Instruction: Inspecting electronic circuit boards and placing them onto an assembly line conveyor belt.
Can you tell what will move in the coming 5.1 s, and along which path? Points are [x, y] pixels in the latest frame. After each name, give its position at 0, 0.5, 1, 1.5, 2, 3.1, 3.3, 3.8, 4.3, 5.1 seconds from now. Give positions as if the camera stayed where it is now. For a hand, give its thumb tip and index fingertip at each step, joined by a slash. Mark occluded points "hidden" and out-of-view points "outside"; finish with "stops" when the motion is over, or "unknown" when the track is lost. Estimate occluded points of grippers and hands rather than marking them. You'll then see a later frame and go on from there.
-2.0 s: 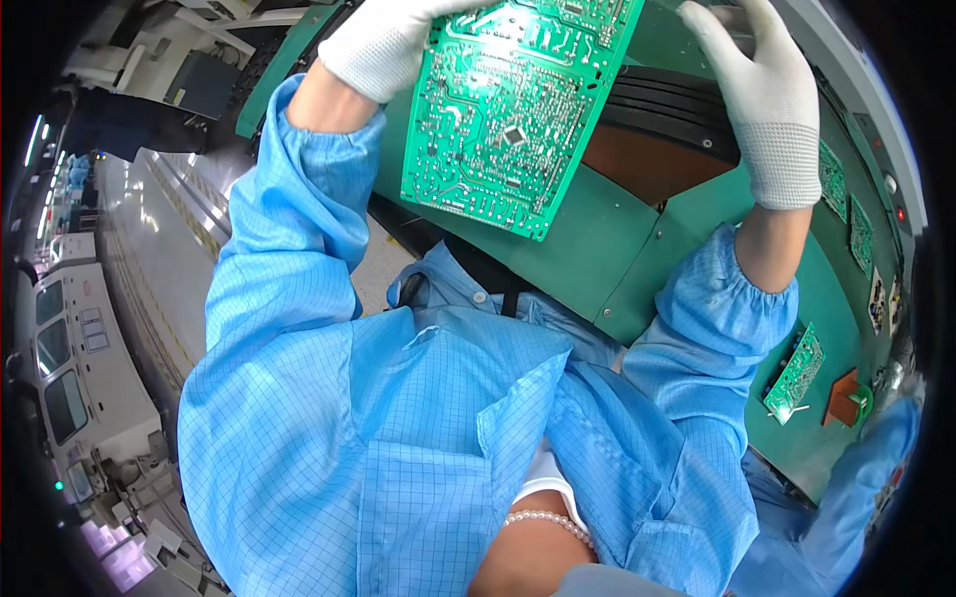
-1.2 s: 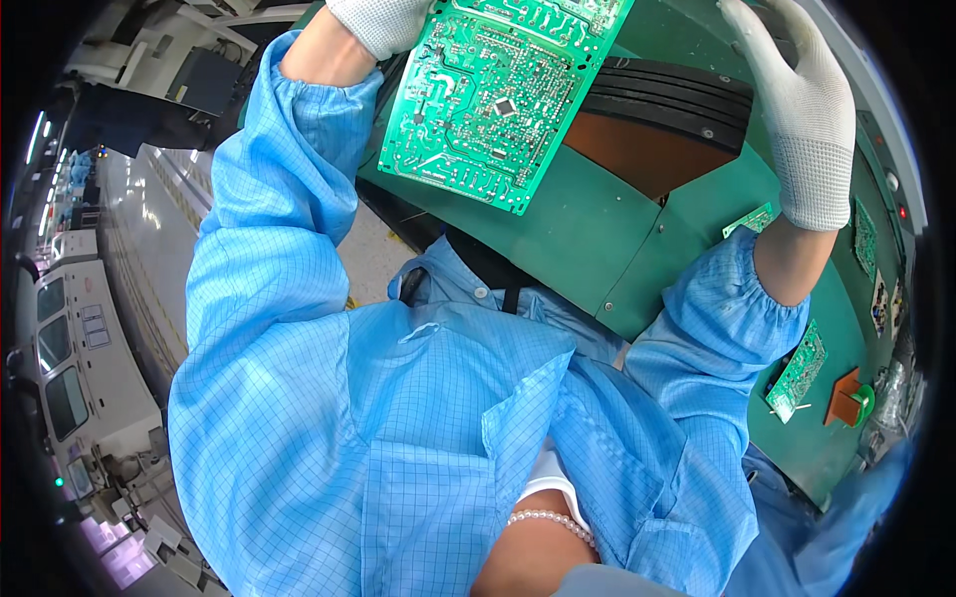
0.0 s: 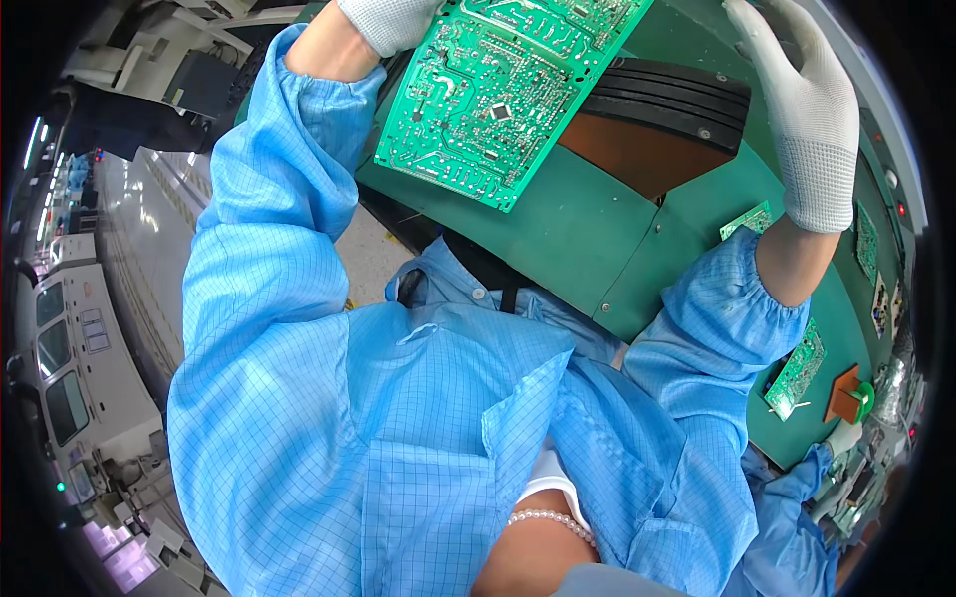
large green double circuit board panel: [511, 72] [466, 83] [484, 77] [477, 104] [481, 59] [483, 112] [535, 197] [527, 202] hidden hidden
small green circuit board: hidden hidden hidden hidden hidden hidden hidden hidden [369, 90] [447, 132]
small green circuit board: hidden hidden hidden hidden hidden hidden hidden hidden [601, 96] [797, 419]
left hand: outside [446, 90]/[460, 33] [457, 97]/[499, 48] [399, 161]/[396, 118] outside [328, 187]/[308, 144] [320, 195]/[306, 150] [422, 226]/[413, 127] [338, 87]/[339, 74] [438, 143]/[425, 117]
right hand: [741, 17]/[754, 0] [721, 25]/[730, 11] [737, 34]/[742, 24] [725, 45]/[730, 29] [577, 5]/outside [618, 139]/[588, 96] [617, 307]/[598, 253] [736, 254]/[743, 212] [623, 66]/[628, 60] [507, 125]/[497, 145]

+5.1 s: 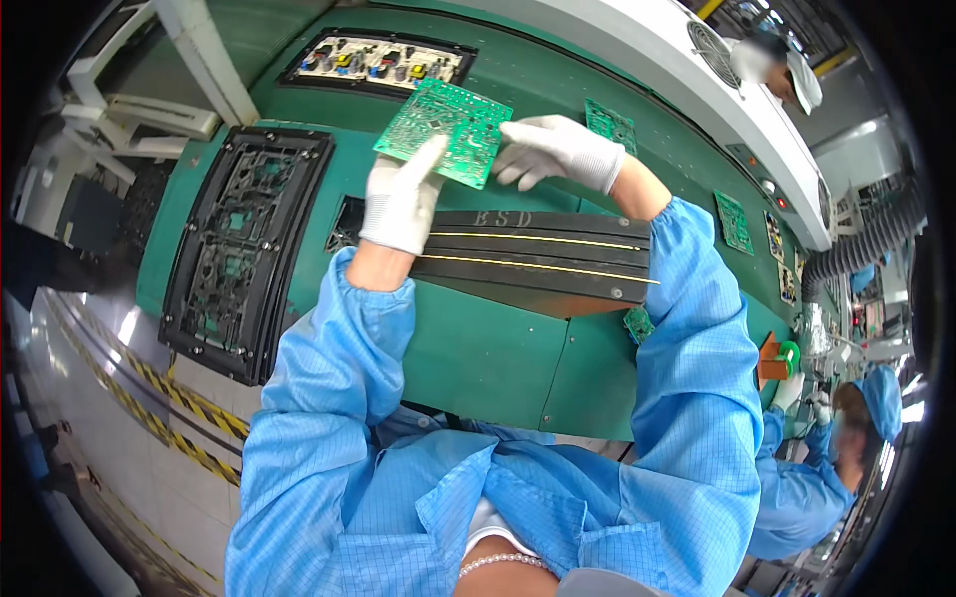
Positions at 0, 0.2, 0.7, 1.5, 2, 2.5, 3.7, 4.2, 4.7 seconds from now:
small green circuit board: [447, 131] [472, 133] [662, 258] [748, 354] [783, 403] stops
black circuit board carrier tray: [379, 63] [379, 63] [379, 63] [379, 63] [379, 63] [685, 268] [675, 262] [703, 283] [574, 271]
large green double circuit board panel: [379, 63] [379, 63] [379, 63] [379, 63] [379, 63] [686, 267] [678, 260] [704, 280] [575, 264]
left hand: [437, 142]/[424, 117] [478, 149]/[463, 118] [654, 280]/[605, 243] [687, 351]/[670, 337] [648, 310]/[647, 317] [632, 250]/[629, 240] [614, 203]/[610, 207] [665, 214]/[664, 223] [473, 230]/[492, 236]
right hand: [507, 125]/[496, 145] [513, 139]/[499, 148] [685, 274]/[679, 273] [763, 363]/[769, 367] [817, 425]/[812, 404] outside outside unknown

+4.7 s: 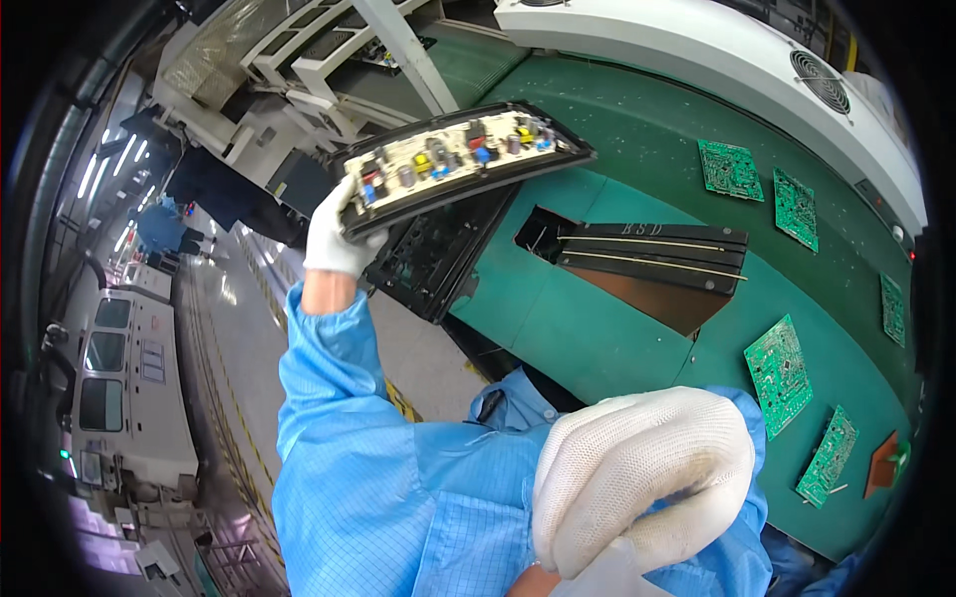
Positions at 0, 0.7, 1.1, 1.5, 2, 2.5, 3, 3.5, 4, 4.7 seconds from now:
black circuit board carrier tray: [460, 161] [414, 213] [421, 208] [423, 211] [421, 219] [426, 214] stops
large green double circuit board panel: [456, 155] [412, 211] [420, 206] [424, 209] [429, 215] stops
left hand: [349, 174]/[368, 170] [360, 254]/[376, 250] [366, 258]/[381, 256] [374, 259]/[391, 257] [352, 276]/[358, 296] [413, 303]/[389, 280] [375, 284]/[360, 273] [360, 272]/[356, 264] [361, 238]/[352, 234] [395, 188]/[385, 185]
right hand: [607, 564]/[567, 562] outside/[543, 559] [584, 567]/[537, 544] [546, 544]/[501, 502] [510, 559]/[480, 492] [566, 561]/[529, 489] [610, 501]/[589, 439] [654, 469]/[616, 407] [562, 476]/[518, 416] [610, 426]/[588, 369]

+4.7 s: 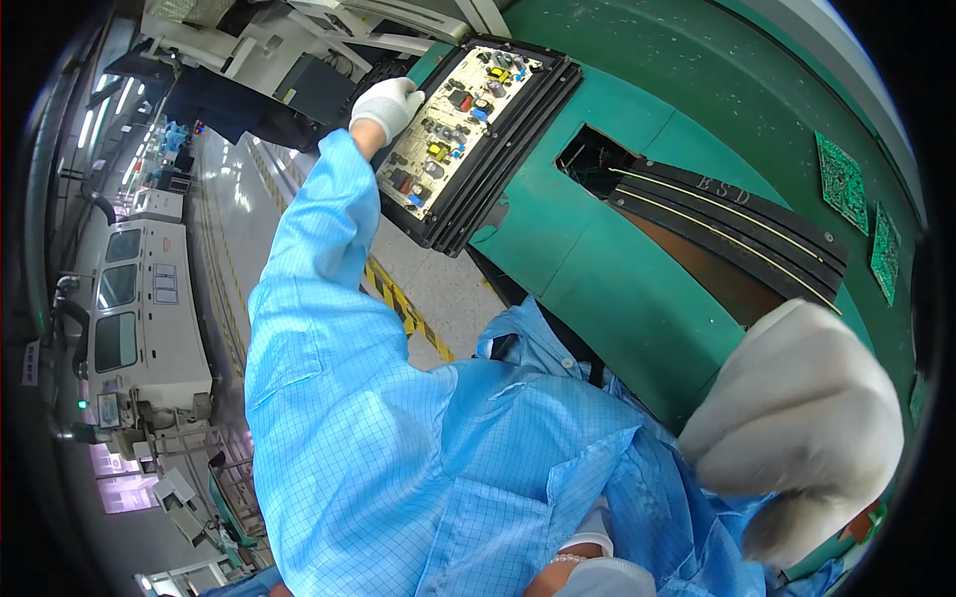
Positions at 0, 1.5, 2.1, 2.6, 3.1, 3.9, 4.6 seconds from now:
large green double circuit board panel: [457, 130] [457, 130] [457, 130] [457, 130] [457, 130] [481, 107] [420, 86]
left hand: [422, 96]/[410, 92] [500, 33]/[491, 23] [504, 47]/[500, 37] [476, 53]/[455, 50] [458, 68]/[453, 65] [510, 97]/[493, 91] [325, 30]/[390, 4]
right hand: [705, 579]/[697, 475] [872, 440]/[857, 395] [881, 436]/[872, 400] [890, 374]/[862, 306] [882, 359]/[863, 319] [901, 396]/[875, 337] [896, 318]/[865, 271]

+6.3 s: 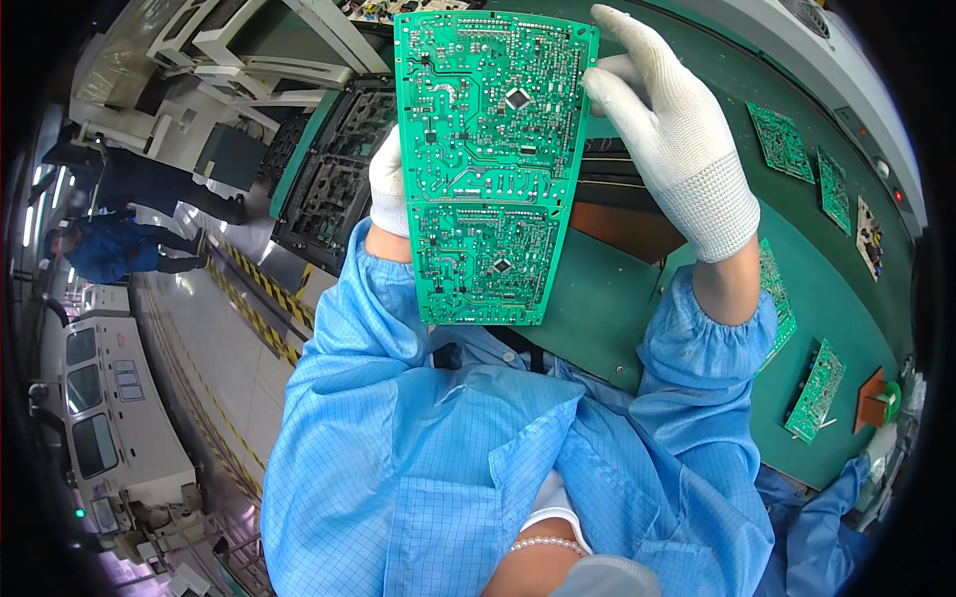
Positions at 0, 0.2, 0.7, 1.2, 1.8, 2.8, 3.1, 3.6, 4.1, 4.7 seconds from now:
large green double circuit board panel: [488, 187] [507, 192] [539, 196] [541, 199] [525, 187] [474, 136] [478, 127] [475, 124] [481, 128] [471, 127]
left hand: [409, 112]/[465, 89] [425, 113]/[484, 99] [424, 104]/[498, 89] [514, 164]/[531, 131] [484, 136]/[508, 111] [415, 87]/[434, 68] [412, 78]/[432, 60] [410, 75]/[432, 58] [417, 82]/[440, 67] [413, 74]/[447, 56]
right hand: [599, 82]/[613, 18] [604, 81]/[611, 25] [606, 97]/[591, 41] [607, 97]/[589, 45] [677, 66]/[676, 44] unknown

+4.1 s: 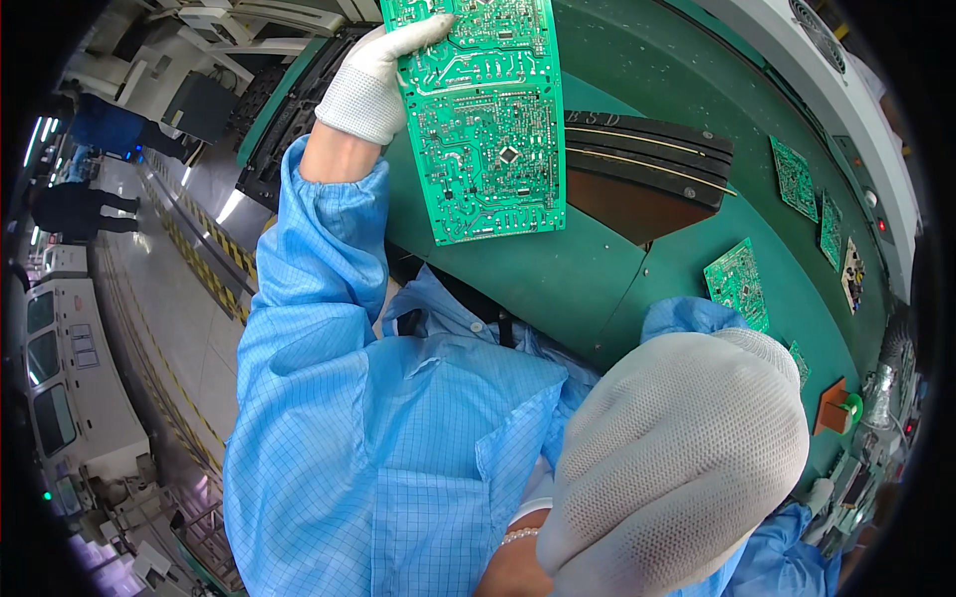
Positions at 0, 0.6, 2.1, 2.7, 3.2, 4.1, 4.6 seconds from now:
large green double circuit board panel: [481, 88] [473, 84] [586, 80] [585, 69] [616, 88] [349, 30] [517, 22]
left hand: [430, 27]/[455, 17] [432, 15]/[470, 6] [576, 85]/[596, 44] [580, 72]/[614, 32] [599, 82]/[633, 51] [251, 33]/[263, 4] [419, 95]/[450, 82]
right hand: [617, 539]/[531, 513] [613, 538]/[534, 516] [659, 535]/[598, 508] [659, 555]/[603, 525] unknown

